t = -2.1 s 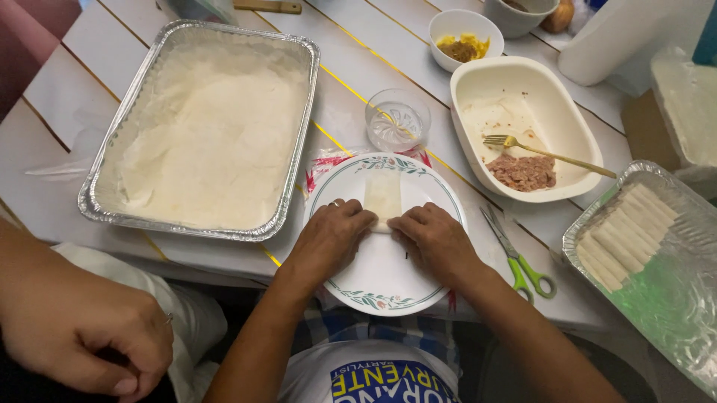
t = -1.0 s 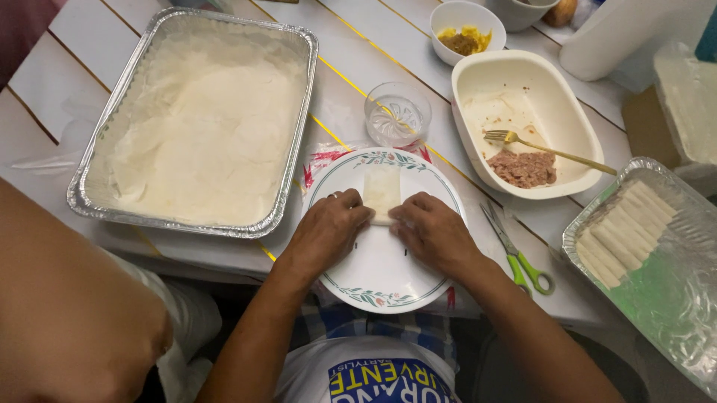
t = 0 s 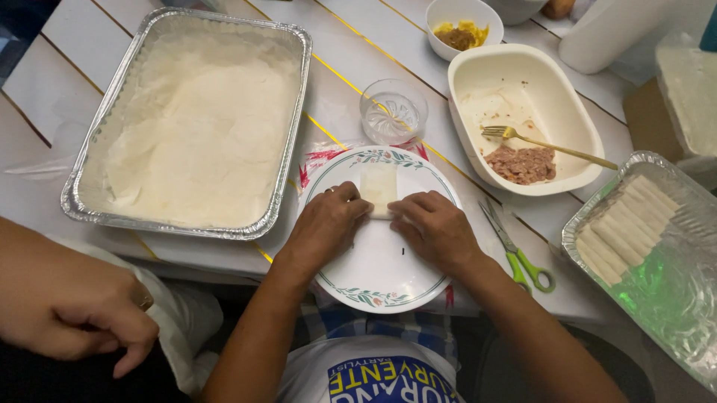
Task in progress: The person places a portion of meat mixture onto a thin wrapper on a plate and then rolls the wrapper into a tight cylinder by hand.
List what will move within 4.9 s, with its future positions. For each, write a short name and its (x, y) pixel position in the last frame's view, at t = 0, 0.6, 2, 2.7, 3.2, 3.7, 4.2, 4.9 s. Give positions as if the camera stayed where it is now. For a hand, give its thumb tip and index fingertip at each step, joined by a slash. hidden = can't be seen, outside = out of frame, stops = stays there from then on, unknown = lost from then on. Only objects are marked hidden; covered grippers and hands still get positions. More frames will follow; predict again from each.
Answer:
left hand: (362, 215)/(368, 211) (361, 213)/(368, 208) (361, 212)/(365, 213) (366, 219)/(371, 214) (364, 212)/(372, 206) (369, 209)/(373, 206) (370, 206)/(375, 201) (372, 200)/(376, 196)
right hand: (395, 215)/(393, 208) (392, 217)/(389, 207) (393, 216)/(388, 208) (394, 218)/(388, 211) (394, 215)/(389, 209) (395, 212)/(391, 197) (396, 207)/(392, 200) (396, 207)/(391, 189)

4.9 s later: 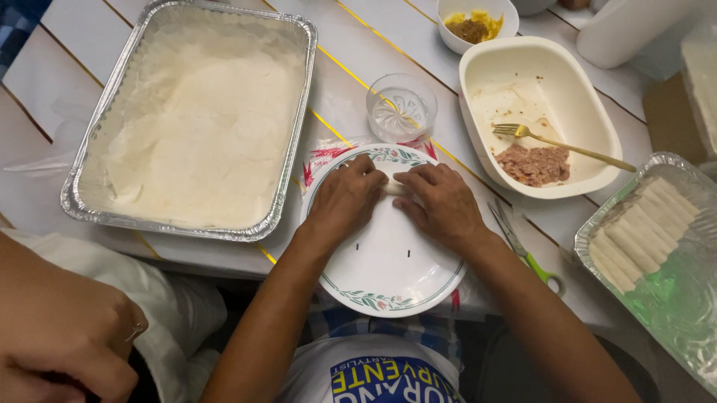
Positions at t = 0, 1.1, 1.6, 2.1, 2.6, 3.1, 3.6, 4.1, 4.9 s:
white spring roll wrapper with filling: (391, 187) (390, 206) (391, 217) (389, 221) (384, 221) (384, 219) (377, 219) (352, 197) (351, 209)
left hand: (377, 189)/(381, 186) (393, 213)/(399, 189) (393, 221)/(396, 203) (392, 232)/(396, 208) (383, 227)/(386, 198) (383, 230)/(378, 204) (373, 228)/(374, 207) (344, 224)/(338, 205) unknown
right hand: (401, 197)/(397, 178) (402, 211)/(400, 200) (403, 234)/(402, 202) (402, 228)/(398, 209) (397, 230)/(399, 200) (394, 225)/(395, 204) (396, 235)/(399, 209) (433, 222)/(414, 215) (419, 223)/(396, 203)

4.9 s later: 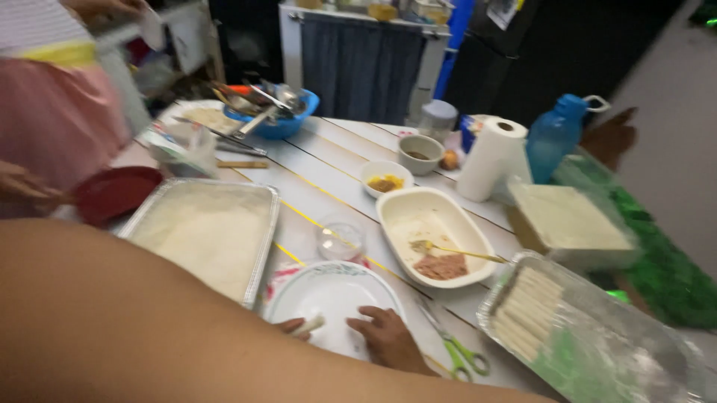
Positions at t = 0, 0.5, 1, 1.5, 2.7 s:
white spring roll wrapper with filling: (310, 331) (309, 337) (308, 328) (298, 322) (318, 335)
right hand: (372, 340)/(349, 323) (372, 349)/(351, 338) (380, 327)/(365, 333) (337, 326)/(329, 336) (338, 346)/(334, 316)

